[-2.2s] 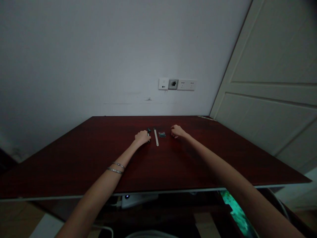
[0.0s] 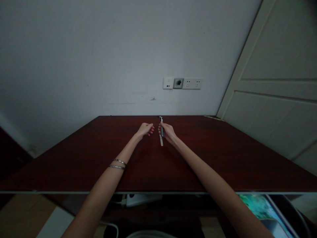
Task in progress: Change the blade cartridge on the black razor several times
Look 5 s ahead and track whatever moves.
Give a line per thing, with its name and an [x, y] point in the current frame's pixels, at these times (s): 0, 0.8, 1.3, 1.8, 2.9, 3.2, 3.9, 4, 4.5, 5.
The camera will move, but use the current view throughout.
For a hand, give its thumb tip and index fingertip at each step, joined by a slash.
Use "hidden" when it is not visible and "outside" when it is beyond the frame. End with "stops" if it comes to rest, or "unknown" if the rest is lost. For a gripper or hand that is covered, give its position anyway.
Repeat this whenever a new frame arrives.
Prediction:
black and silver razor handle: [162, 127] [156, 134] [157, 134] [159, 132] [162, 126] [161, 124] [156, 123] stops
dark razor blade cartridge: [160, 117] [152, 126] [153, 127] [151, 129] [149, 137] stops
white toothbrush: [161, 139] [161, 139] [161, 139] [161, 139] [161, 139] [161, 139] [161, 139] [161, 139] [159, 133] [163, 127]
left hand: [153, 124]/[154, 129] [150, 121]/[159, 123] [150, 121]/[159, 123] [148, 122]/[157, 125] [153, 123]/[155, 124] [158, 131]/[159, 129] [159, 126]/[159, 127] stops
right hand: [160, 122]/[160, 125] [155, 127]/[155, 135] [156, 127]/[157, 136] [157, 124]/[158, 134] [161, 122]/[158, 124] [160, 122]/[159, 121] [163, 124]/[162, 124] [162, 129]/[162, 130] [159, 138]/[159, 136] [163, 130]/[162, 127]

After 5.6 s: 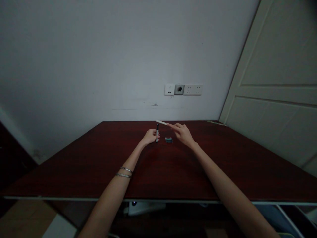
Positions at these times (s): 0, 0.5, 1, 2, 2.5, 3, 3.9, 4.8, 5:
white toothbrush: [166, 124] [166, 125] [170, 125] [172, 126] [170, 124] [169, 125] [172, 124] [166, 130] [167, 131]
right hand: [175, 130]/[168, 123] [177, 129]/[170, 124] [176, 130]/[170, 125] [178, 130]/[171, 125] [177, 129]/[171, 124] [176, 129]/[170, 125] [179, 129]/[172, 124] [166, 132]/[165, 138] [167, 133]/[167, 138]

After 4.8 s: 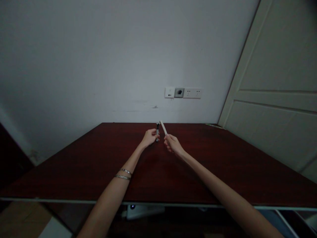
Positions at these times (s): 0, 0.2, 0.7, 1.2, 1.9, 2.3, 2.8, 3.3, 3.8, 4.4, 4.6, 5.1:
white toothbrush: [165, 133] [167, 134] [165, 134] [162, 137] [161, 139] [163, 137] [170, 130] [170, 131] [170, 128] [175, 131] [174, 127] [167, 130]
right hand: [165, 135]/[165, 140] [167, 135]/[166, 140] [165, 136]/[164, 141] [163, 137]/[162, 142] [161, 139]/[160, 144] [163, 139]/[162, 144] [174, 132]/[174, 137] [174, 131]/[174, 135] [174, 130]/[173, 133] [176, 132]/[177, 135] [175, 129]/[174, 134] [167, 134]/[166, 139]

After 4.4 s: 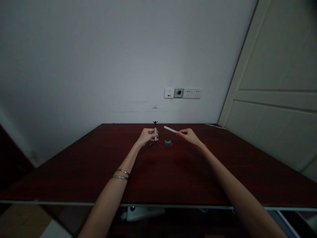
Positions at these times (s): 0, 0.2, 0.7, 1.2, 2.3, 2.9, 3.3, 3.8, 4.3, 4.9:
white toothbrush: [175, 132] [174, 128] [167, 131] [164, 135] [168, 130] [163, 140] [166, 138] [170, 129] [171, 131] [171, 126]
right hand: [176, 132]/[177, 136] [175, 130]/[174, 135] [167, 135]/[166, 140] [164, 137]/[164, 142] [168, 132]/[167, 134] [164, 139]/[164, 144] [168, 139]/[167, 144] [172, 128]/[177, 136] [174, 129]/[177, 135] [173, 124]/[174, 128]

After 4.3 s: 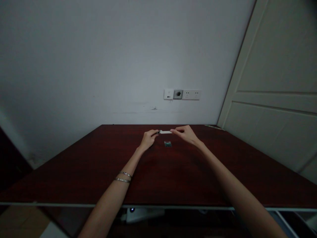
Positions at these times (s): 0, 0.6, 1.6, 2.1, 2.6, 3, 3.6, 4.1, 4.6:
white toothbrush: [171, 132] [170, 127] [174, 129] [165, 139] [165, 140] [164, 140] [164, 140] [170, 132] [168, 132]
left hand: [157, 135]/[160, 131] [161, 140]/[162, 138] [160, 137]/[161, 134] [158, 137]/[159, 135] [158, 137]/[159, 135] [159, 138]/[160, 136] [159, 138]/[161, 136] [159, 139]/[158, 139] [161, 141]/[160, 141]
right hand: [174, 130]/[176, 136] [173, 126]/[174, 130] [176, 129]/[176, 133] [164, 138]/[164, 143] [164, 139]/[164, 143] [163, 138]/[164, 143] [163, 139]/[163, 144] [169, 135]/[167, 138] [169, 132]/[170, 139]

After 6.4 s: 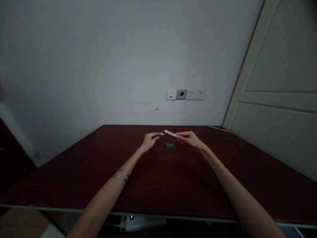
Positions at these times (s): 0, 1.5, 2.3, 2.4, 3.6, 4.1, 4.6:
white toothbrush: [176, 136] [176, 137] [169, 156] stops
right hand: [178, 137]/[174, 136] [178, 139]/[175, 137] [170, 156]/[168, 156] [171, 156]/[168, 156] [171, 145]/[170, 146] [170, 143]/[170, 143] [166, 140]/[166, 141]

